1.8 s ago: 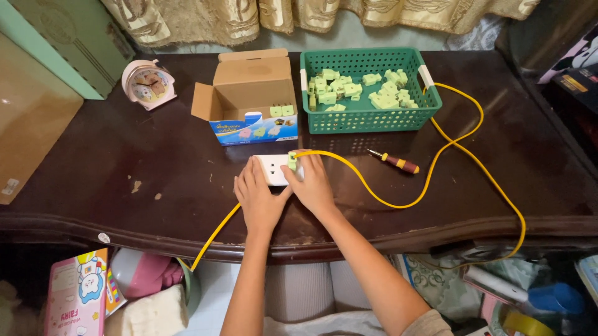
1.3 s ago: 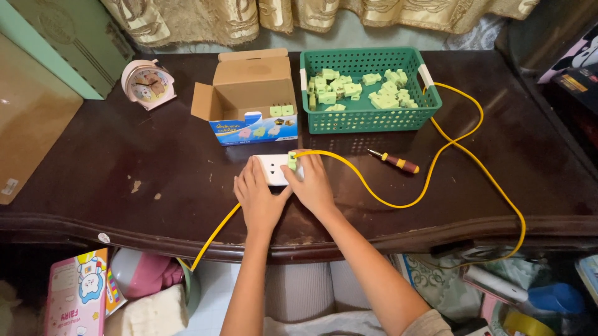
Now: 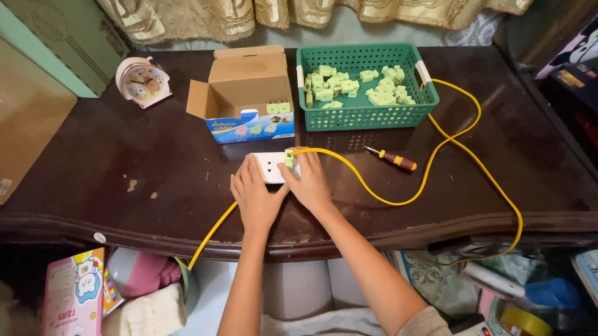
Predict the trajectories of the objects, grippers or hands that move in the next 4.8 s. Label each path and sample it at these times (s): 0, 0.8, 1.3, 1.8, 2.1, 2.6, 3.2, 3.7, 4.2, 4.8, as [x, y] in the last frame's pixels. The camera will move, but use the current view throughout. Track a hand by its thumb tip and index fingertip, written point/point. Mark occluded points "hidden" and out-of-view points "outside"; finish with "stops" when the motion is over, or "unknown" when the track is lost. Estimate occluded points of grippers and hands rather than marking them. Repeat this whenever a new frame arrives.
right hand: [281, 166]/[289, 152] [281, 168]/[289, 150] [282, 170]/[289, 150] [281, 167]/[292, 155] [281, 167]/[292, 157] [282, 167]/[293, 158] [292, 159]/[303, 156] [283, 164]/[292, 150] [281, 168]/[289, 151] [281, 169]/[288, 151]

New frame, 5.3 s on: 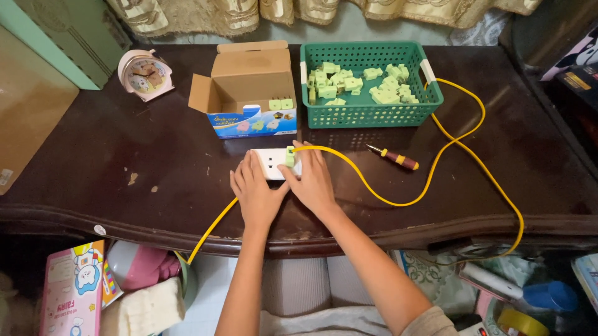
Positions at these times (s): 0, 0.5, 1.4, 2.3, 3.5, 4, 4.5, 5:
right hand: [280, 168]/[294, 143] [283, 167]/[294, 151] stops

